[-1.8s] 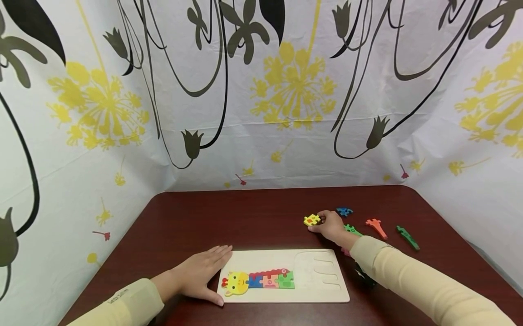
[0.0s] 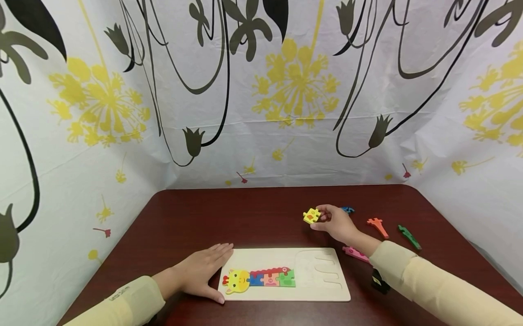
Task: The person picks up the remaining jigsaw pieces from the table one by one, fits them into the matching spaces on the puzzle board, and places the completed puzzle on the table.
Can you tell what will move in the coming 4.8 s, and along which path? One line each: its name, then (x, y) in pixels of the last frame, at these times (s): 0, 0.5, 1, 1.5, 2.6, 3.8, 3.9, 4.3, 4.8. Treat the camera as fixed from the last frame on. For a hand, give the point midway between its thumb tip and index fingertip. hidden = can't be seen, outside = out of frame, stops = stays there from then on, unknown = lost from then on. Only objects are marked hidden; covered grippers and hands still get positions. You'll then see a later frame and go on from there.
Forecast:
yellow square jigsaw piece: (311, 216) (307, 227) (304, 237) (302, 245) (301, 264) (301, 272) stops
right hand: (319, 216) (314, 228) (311, 238) (309, 245) (307, 265) (306, 273) stops

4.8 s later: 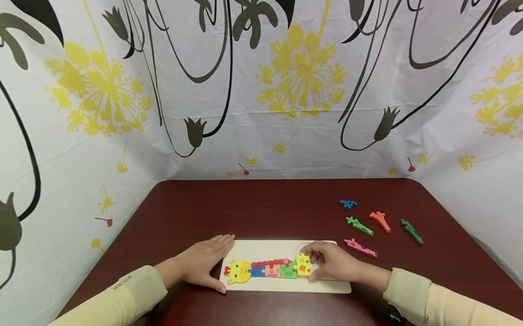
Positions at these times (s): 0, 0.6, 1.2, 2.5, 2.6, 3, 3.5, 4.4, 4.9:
right hand: (307, 266) (307, 269) (306, 270) (307, 264) (308, 262) (312, 247) (322, 222) (354, 193) (359, 197)

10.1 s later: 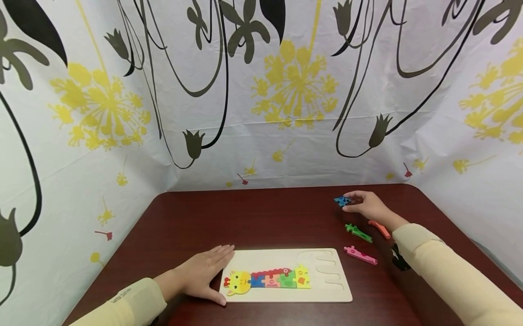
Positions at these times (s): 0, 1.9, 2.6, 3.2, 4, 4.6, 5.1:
blue curved jigsaw piece: (342, 201) (318, 226) (310, 239) (306, 246) (302, 255) (302, 258) (301, 259)
right hand: (348, 202) (325, 227) (317, 239) (312, 247) (308, 253) (307, 257) (306, 258)

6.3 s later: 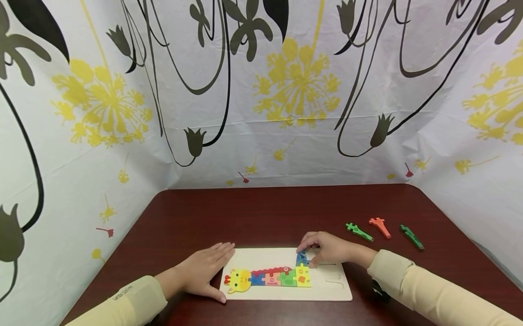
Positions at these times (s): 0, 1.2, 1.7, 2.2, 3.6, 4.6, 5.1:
right hand: (306, 259) (306, 257) (311, 245) (320, 237) (360, 237) (373, 253) (372, 259)

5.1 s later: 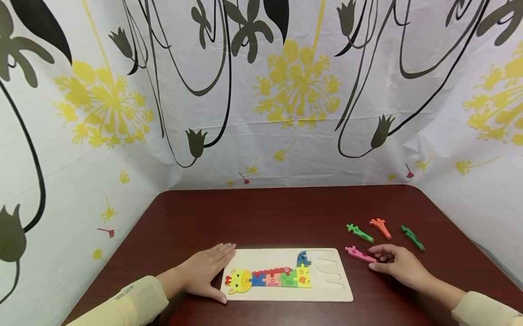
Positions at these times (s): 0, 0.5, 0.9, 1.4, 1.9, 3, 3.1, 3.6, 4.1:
pink leg jigsaw piece: (360, 254) (361, 255) (361, 254) (360, 254) (360, 254) (352, 249) (349, 251) (339, 260) (332, 269)
right hand: (373, 260) (373, 261) (373, 261) (374, 261) (374, 259) (366, 254) (363, 256) (353, 264) (347, 272)

